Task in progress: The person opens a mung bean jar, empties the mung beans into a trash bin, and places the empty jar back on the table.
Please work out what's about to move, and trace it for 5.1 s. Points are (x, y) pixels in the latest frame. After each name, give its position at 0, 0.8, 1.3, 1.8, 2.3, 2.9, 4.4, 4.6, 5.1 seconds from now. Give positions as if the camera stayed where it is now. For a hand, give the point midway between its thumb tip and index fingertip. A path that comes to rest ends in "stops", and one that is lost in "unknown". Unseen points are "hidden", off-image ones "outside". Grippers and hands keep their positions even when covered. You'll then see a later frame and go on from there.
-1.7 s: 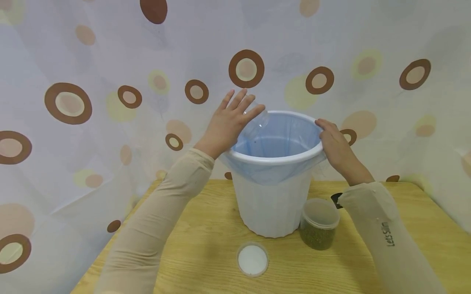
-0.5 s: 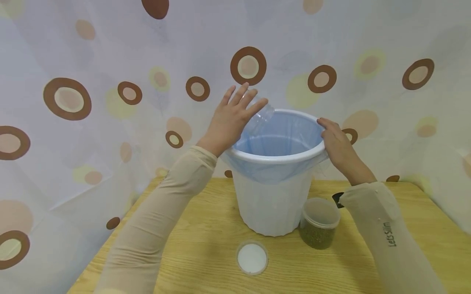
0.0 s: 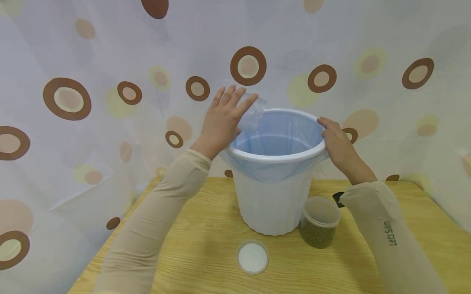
left hand: (253, 115) (244, 109) (252, 105) (253, 105) (251, 105) (247, 106) (250, 108) (242, 109) (240, 108)

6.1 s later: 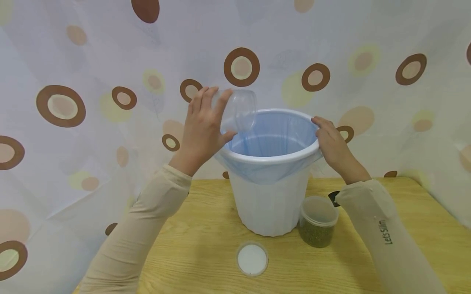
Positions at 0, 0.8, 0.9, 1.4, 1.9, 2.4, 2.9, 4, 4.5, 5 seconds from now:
small clear plastic jar: (235, 111) (229, 117) (225, 119) (204, 131) (195, 149) (189, 164) (195, 181) (213, 200) (215, 212) (218, 216)
left hand: (238, 115) (232, 122) (229, 124) (214, 136) (206, 155) (199, 170) (203, 185) (218, 200) (219, 210) (222, 214)

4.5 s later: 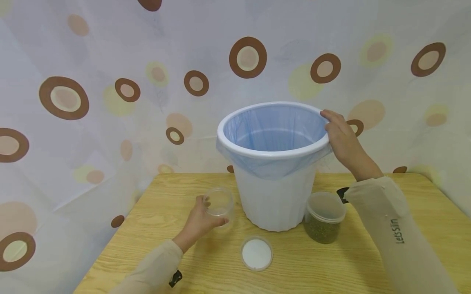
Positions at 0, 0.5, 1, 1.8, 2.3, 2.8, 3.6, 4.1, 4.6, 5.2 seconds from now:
small clear plastic jar: (219, 207) (222, 211) (224, 211) stops
left hand: (224, 205) (227, 209) (228, 210) (228, 211) (227, 209) (232, 210) (276, 223) (299, 228) (321, 229) (328, 224)

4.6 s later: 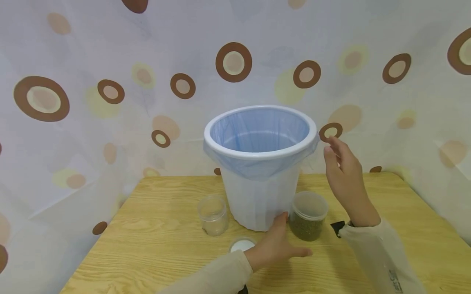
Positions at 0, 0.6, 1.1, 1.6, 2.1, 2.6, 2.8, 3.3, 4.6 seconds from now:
wide lidded jar of mung beans: (308, 216) (311, 216) (318, 217) (318, 217) (317, 217) (318, 218) (317, 219) (309, 221) (279, 206)
left hand: (304, 226) (311, 222) (316, 218) (320, 214) (320, 215) (319, 216) (318, 218) (309, 221) (283, 209)
right hand: (330, 141) (335, 147) (334, 149) (333, 152) (333, 154) (329, 156) (328, 157) (327, 158) (288, 178)

